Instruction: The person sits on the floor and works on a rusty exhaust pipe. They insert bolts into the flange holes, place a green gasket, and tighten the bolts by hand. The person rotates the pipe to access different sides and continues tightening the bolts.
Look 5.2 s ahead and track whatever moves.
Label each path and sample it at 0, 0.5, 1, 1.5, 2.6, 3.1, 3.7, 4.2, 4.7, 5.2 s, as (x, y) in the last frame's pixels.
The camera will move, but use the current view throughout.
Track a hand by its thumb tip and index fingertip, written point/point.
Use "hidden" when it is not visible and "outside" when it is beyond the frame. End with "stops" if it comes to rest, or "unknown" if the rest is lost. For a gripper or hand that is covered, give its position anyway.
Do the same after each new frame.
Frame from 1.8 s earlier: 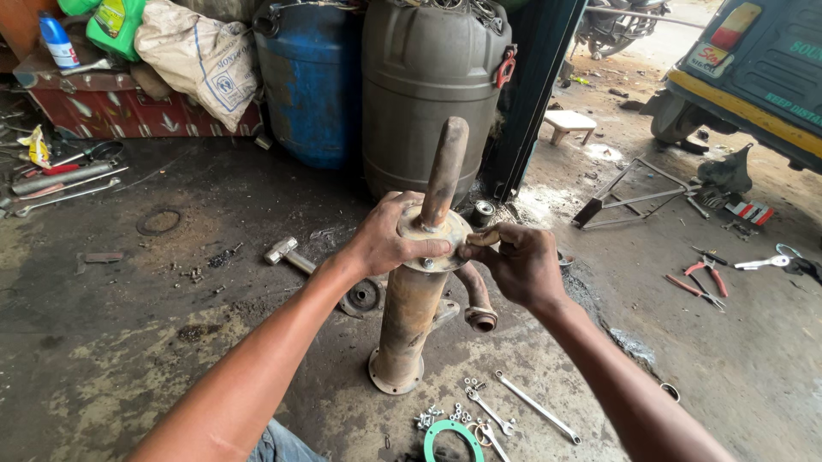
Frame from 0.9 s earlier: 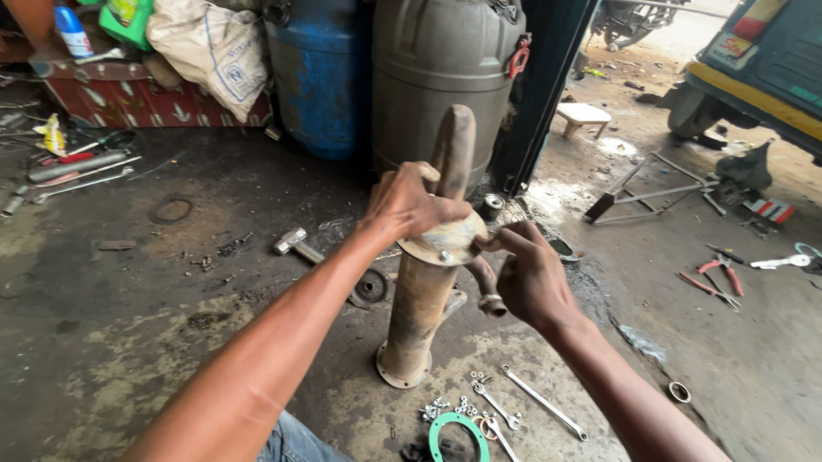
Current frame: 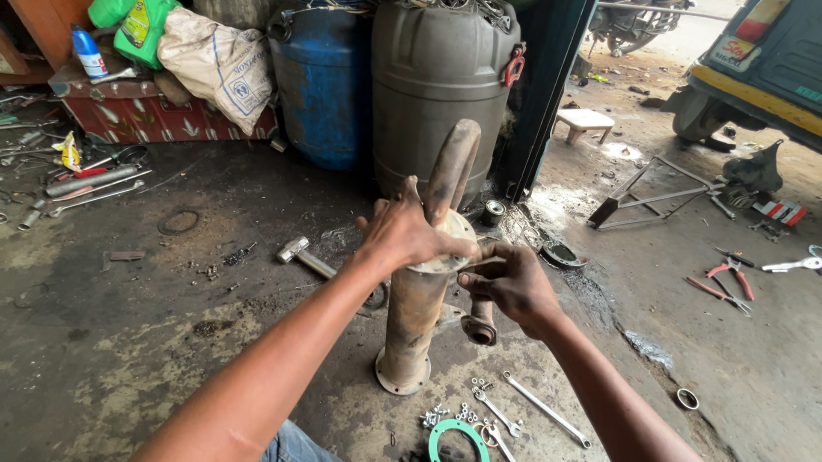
rusty exhaust muffler with curved pipe: (420, 290) (416, 275) (419, 273) (420, 271) (417, 272) (416, 274) (416, 275) (420, 273) (417, 280) (413, 281)
left hand: (471, 258)/(401, 177) (460, 239)/(426, 181) (468, 237)/(430, 181) (469, 234)/(428, 180) (464, 236)/(428, 190) (461, 240)/(427, 193) (457, 236)/(437, 199) (457, 239)/(435, 213) stops
right hand: (461, 279)/(467, 269) (450, 258)/(462, 241) (461, 240)/(494, 232) (470, 241)/(499, 239) (451, 247)/(495, 236) (473, 233)/(500, 219) (505, 311)/(505, 303) (478, 350)/(479, 344) (490, 302)/(489, 304) (441, 260)/(467, 241)

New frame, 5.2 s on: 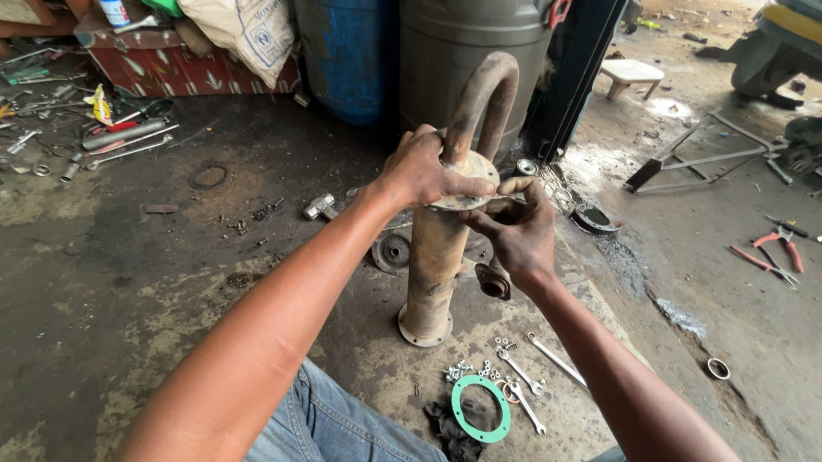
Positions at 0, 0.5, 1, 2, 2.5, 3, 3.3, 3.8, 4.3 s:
right hand: (469, 212)/(497, 194) (475, 212)/(494, 202) (490, 211)/(485, 205) (481, 209)/(480, 203) (475, 214)/(477, 204) stops

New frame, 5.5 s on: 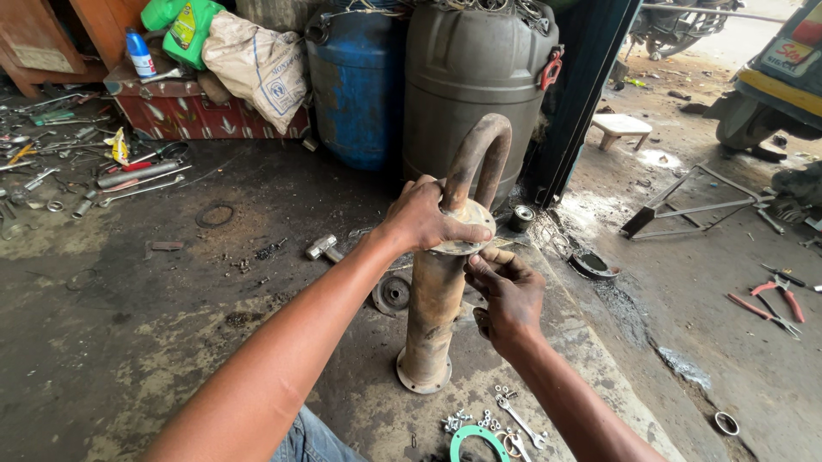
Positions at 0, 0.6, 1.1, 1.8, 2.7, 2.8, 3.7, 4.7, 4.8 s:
left hand: (484, 243)/(462, 211) (483, 242)/(462, 210) (486, 243)/(464, 210) (485, 241)/(462, 207) (483, 243)/(462, 209) (481, 244)/(454, 205) (484, 216)/(462, 207) stops
right hand: (474, 260)/(477, 255) (471, 262)/(475, 254) (475, 259)/(513, 226) (486, 258)/(490, 235) (483, 258)/(488, 246) (491, 255)/(491, 240) (485, 415)/(485, 403) (480, 413)/(474, 402) (484, 402)/(479, 399)

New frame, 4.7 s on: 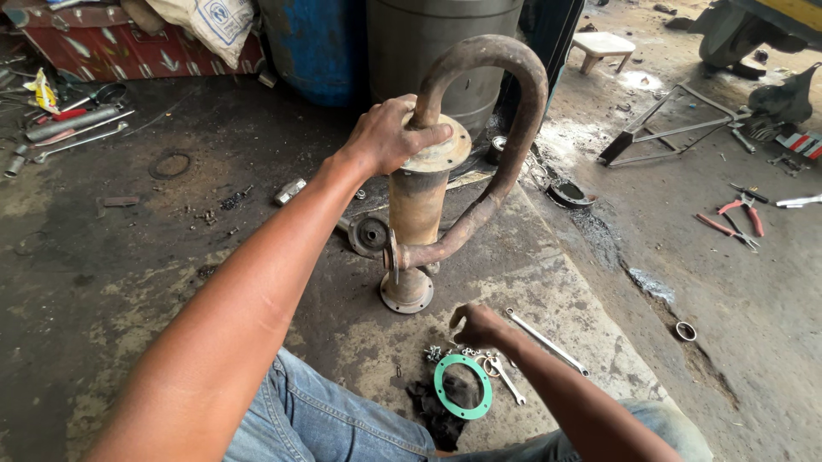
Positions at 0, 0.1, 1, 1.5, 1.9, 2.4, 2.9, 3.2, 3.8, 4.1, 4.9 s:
left hand: (449, 135)/(431, 128) (451, 136)/(434, 124) (450, 136)/(424, 114) (446, 137)/(430, 117) (451, 138)/(430, 121) (443, 130)/(435, 123) (441, 124)/(429, 115) (443, 128)/(427, 124) (437, 121)/(422, 125) (437, 120)/(418, 129) (448, 120)/(426, 118)
right hand: (459, 339)/(454, 329) (463, 329)/(458, 327) (467, 157)/(463, 140) (463, 165)/(451, 142) (475, 171)/(467, 156) (486, 185)/(468, 151) (482, 132)/(484, 122) (460, 143)/(450, 158) (457, 142)/(449, 166) (455, 139)/(441, 161) (465, 144)/(461, 160)

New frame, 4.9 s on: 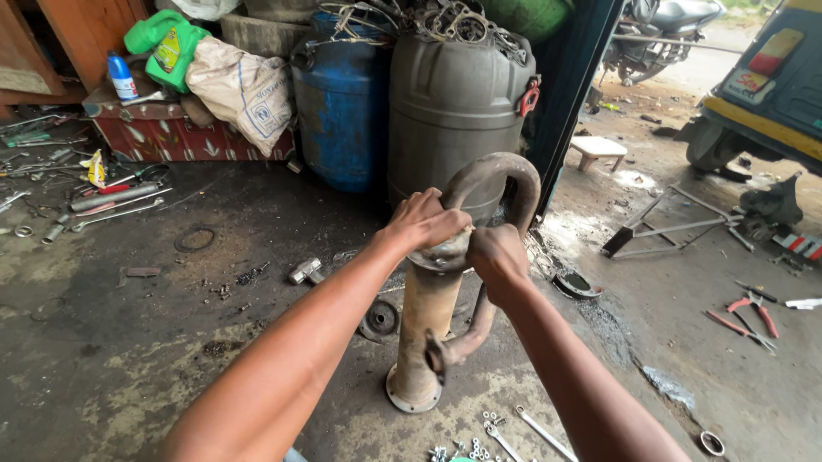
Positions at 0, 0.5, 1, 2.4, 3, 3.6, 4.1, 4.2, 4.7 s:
rusty exhaust muffler with curved pipe: (432, 293) (426, 295) (429, 294) (440, 326) (435, 328) (436, 323) stops
left hand: (465, 221)/(444, 216) (461, 225)/(451, 228) (462, 236)/(463, 230) (487, 288)/(481, 260) (485, 282)/(470, 257) (476, 281)/(471, 253) (453, 278)/(468, 251) stops
right hand: (480, 242)/(475, 256) (483, 238)/(486, 241) (487, 246)/(489, 262) (478, 444)/(481, 449) (497, 372)/(493, 373) (488, 271)/(482, 265) (475, 270)/(469, 258) stops

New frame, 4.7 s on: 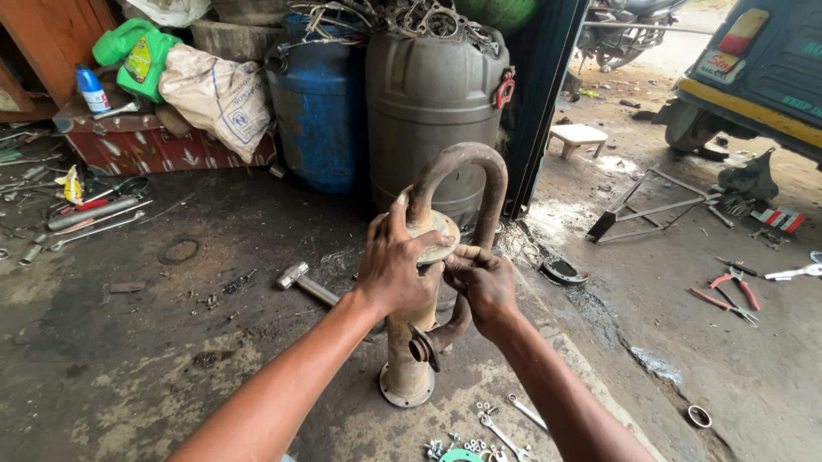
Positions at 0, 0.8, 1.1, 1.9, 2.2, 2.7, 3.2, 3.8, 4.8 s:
rusty exhaust muffler with curved pipe: (414, 314) (413, 313) (412, 315) (423, 297) (418, 285) (415, 269) (437, 296) (438, 312) (434, 323)
left hand: (439, 268)/(447, 242) (437, 263)/(447, 242) (435, 264)/(447, 242) (426, 262)/(445, 247) (423, 262)/(415, 234) (443, 195)/(408, 187) (446, 214)/(434, 208) (468, 248)/(463, 222) (436, 242)/(437, 240)
right hand: (454, 261)/(448, 252) (451, 257)/(445, 251) (461, 251)/(457, 242) (504, 365)/(498, 354) (473, 442)/(472, 429) (474, 417)/(478, 425) (516, 365)/(517, 367) (506, 274)/(498, 261) (444, 290)/(436, 274)

